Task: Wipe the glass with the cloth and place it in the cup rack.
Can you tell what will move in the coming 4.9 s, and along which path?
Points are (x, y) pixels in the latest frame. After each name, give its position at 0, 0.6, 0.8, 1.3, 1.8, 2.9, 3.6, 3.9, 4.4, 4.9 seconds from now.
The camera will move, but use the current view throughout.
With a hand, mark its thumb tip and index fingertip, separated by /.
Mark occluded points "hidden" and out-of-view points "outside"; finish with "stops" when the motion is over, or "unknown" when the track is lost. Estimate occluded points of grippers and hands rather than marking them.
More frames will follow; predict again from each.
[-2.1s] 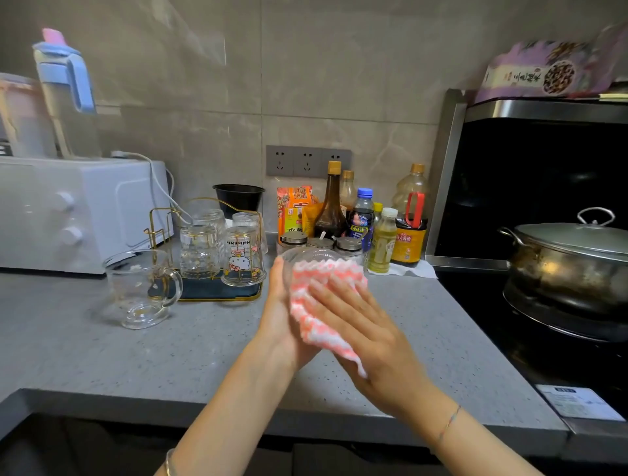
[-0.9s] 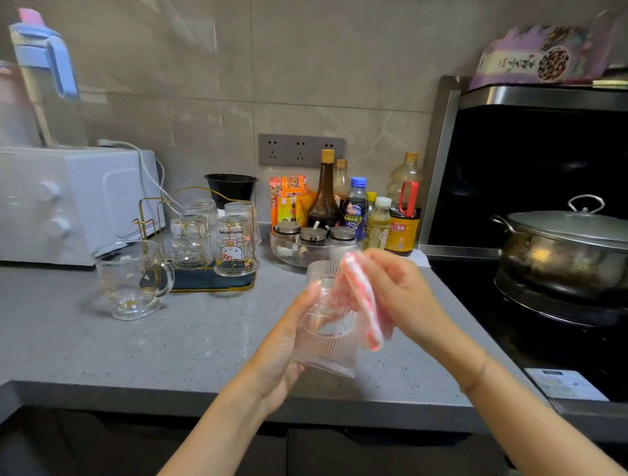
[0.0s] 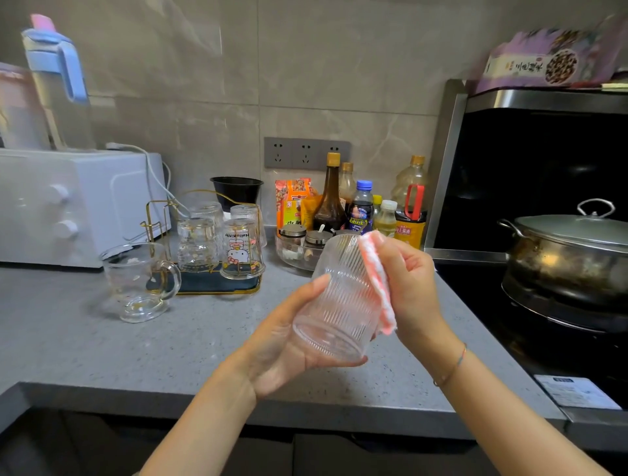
clear ribbed glass tumbler: (342, 296) (343, 281) (339, 279) (329, 265) (333, 269) (319, 272) (338, 263) (330, 267) (344, 264) (333, 258)
pink and white striped cloth: (377, 281) (376, 266) (374, 265) (365, 246) (365, 251) (347, 257) (368, 248) (366, 250) (376, 250) (377, 243)
left hand: (340, 301)/(366, 295) (347, 290)/(365, 279) (325, 270)/(363, 272) (339, 278)/(339, 251) (341, 275)/(329, 247) (353, 295)/(325, 245) (342, 268)/(333, 243) (343, 272)/(337, 247) (355, 265)/(346, 240) (319, 247)/(361, 256)
right hand: (370, 233)/(358, 257) (372, 219)/(360, 253) (368, 218)/(354, 246) (354, 201)/(349, 229) (357, 209)/(347, 230) (339, 218)/(332, 233) (357, 209)/(350, 222) (355, 208)/(350, 231) (368, 207)/(361, 228) (364, 195)/(356, 217)

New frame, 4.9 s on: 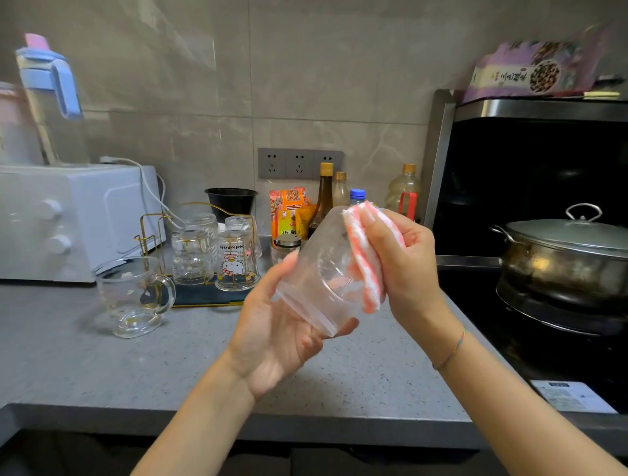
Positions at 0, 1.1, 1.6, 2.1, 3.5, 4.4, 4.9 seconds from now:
clear ribbed glass tumbler: (325, 270) (275, 278) (233, 283) (180, 220) (162, 238) stops
pink and white striped cloth: (367, 255) (356, 268) (309, 350) stops
left hand: (310, 261)/(353, 267) (250, 268)/(296, 278) (225, 269)/(253, 275) (187, 214)/(206, 220) (111, 215)/(143, 220) (108, 221)/(140, 226) (123, 277)/(126, 257)
right hand: (354, 208)/(347, 229) (358, 228)/(341, 248) (284, 294)/(290, 289) (199, 226)/(219, 214) (158, 224)/(164, 219) (157, 202)/(170, 204) (134, 250)/(134, 243)

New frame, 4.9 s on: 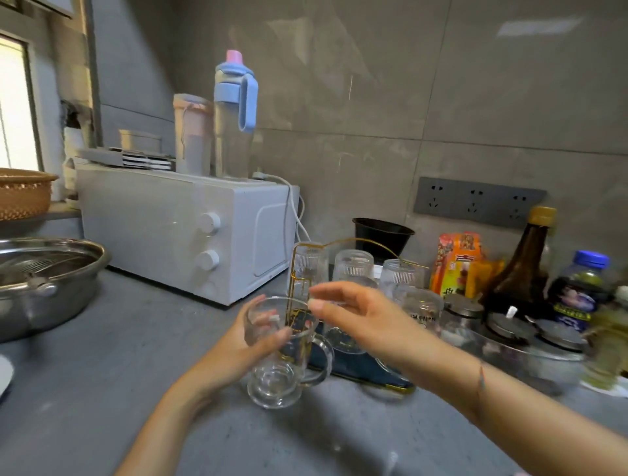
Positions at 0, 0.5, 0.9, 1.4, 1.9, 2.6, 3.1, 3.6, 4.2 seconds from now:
printed glass mug with handle: (280, 351) (302, 377) (412, 444) outside outside outside stops
left hand: (289, 345)/(275, 296) (343, 402)/(299, 321) outside/(407, 361) outside/(495, 403) outside/(469, 393) outside outside outside outside
right hand: (308, 306)/(302, 291) (363, 387)/(358, 352) outside outside outside outside outside outside outside

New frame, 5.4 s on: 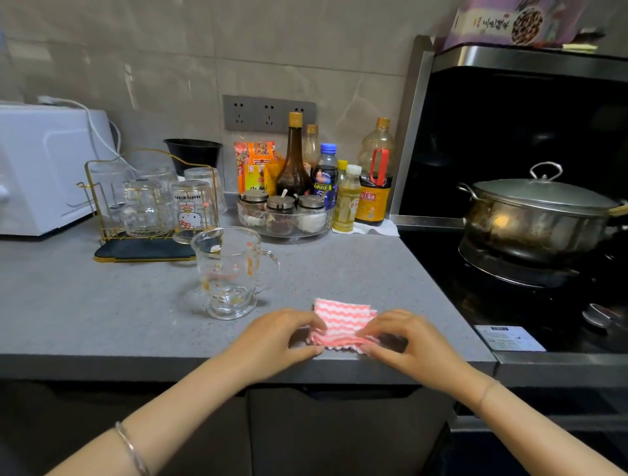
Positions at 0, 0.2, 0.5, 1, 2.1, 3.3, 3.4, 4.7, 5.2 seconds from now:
pink and white striped cloth: (342, 326) (342, 324) (340, 323) (322, 287) (306, 253) (276, 184) (285, 164) (252, 217) (281, 158)
printed glass mug with handle: (229, 273) (229, 273) (229, 273) (233, 269) (249, 262) (276, 216) (278, 217) (266, 192) (278, 212)
left hand: (324, 346)/(328, 327) (324, 334)/(328, 325) (330, 351)/(323, 324) (275, 265)/(257, 240) (281, 277)/(220, 243) (229, 197)/(281, 206) (232, 198)/(285, 205) (205, 180)/(278, 191) (231, 189)/(284, 193)
right hand: (358, 347)/(354, 336) (351, 348)/(353, 342) (357, 326)/(359, 334) (321, 274)/(312, 266) (313, 234)/(299, 228) (277, 191)/(258, 145) (284, 168)/(275, 113) (248, 228)/(220, 198) (283, 164)/(264, 118)

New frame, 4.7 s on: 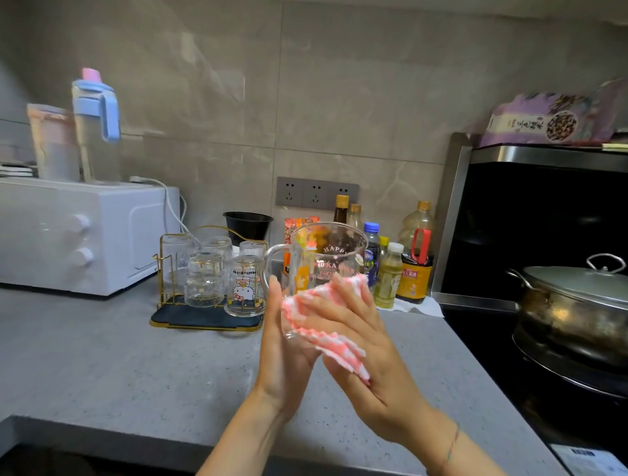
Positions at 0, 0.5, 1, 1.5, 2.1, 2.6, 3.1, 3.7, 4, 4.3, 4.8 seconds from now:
pink and white striped cloth: (327, 320) (357, 268) (339, 319) (346, 289) (346, 290) (336, 295) (342, 307) (354, 261) (331, 319) (335, 308) (352, 273)
printed glass mug with handle: (324, 280) (333, 299) (331, 282) (329, 286) (335, 279) (320, 277) (335, 275) (334, 297) (315, 282) (329, 289) (333, 298)
left hand: (281, 277)/(341, 285) (301, 283)/(344, 286) (306, 280)/(347, 286) (303, 279)/(342, 284) (308, 266)/(341, 264) (290, 272)/(337, 267) (301, 275)/(346, 275) (323, 285)/(343, 270) (300, 270)/(338, 278) (307, 279)/(352, 297) (304, 283)/(354, 293)
right hand: (324, 332)/(298, 298) (360, 274)/(343, 232) (339, 327)/(311, 292) (347, 301)/(331, 251) (346, 298)/(321, 260) (339, 309)/(323, 261) (342, 318)/(313, 281) (361, 262)/(341, 222) (331, 334)/(310, 282) (338, 314)/(311, 273) (357, 279)/(343, 238)

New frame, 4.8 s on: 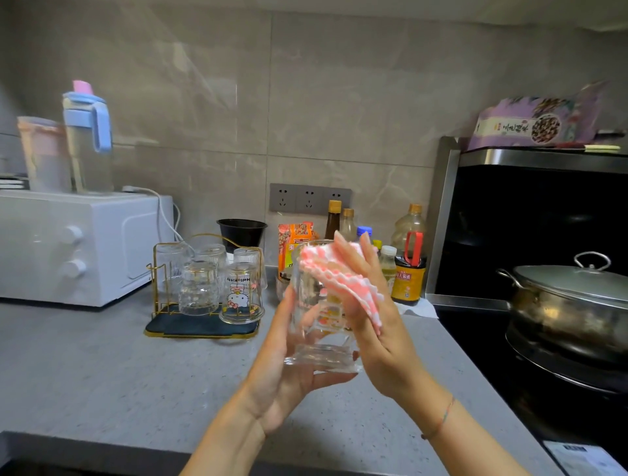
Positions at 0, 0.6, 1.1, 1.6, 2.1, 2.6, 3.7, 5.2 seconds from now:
pink and white striped cloth: (341, 280) (323, 325) (345, 272) (329, 317) (333, 274) (402, 257) (349, 361) (339, 358)
printed glass mug with handle: (325, 304) (320, 292) (315, 293) (302, 283) (321, 297) (308, 341) (339, 362) (335, 358)
left hand: (296, 290)/(346, 299) (279, 275)/(340, 293) (282, 284)/(337, 288) (269, 279)/(330, 282) (311, 296)/(353, 302) (307, 360)/(312, 324) (294, 322)/(311, 333) (316, 343)/(303, 298)
right hand: (346, 286)/(333, 244) (326, 336)/(300, 293) (343, 285)/(336, 238) (334, 338)/(337, 287) (325, 293)/(341, 242) (406, 235)/(396, 265) (334, 401)/(323, 365) (332, 371)/(320, 342)

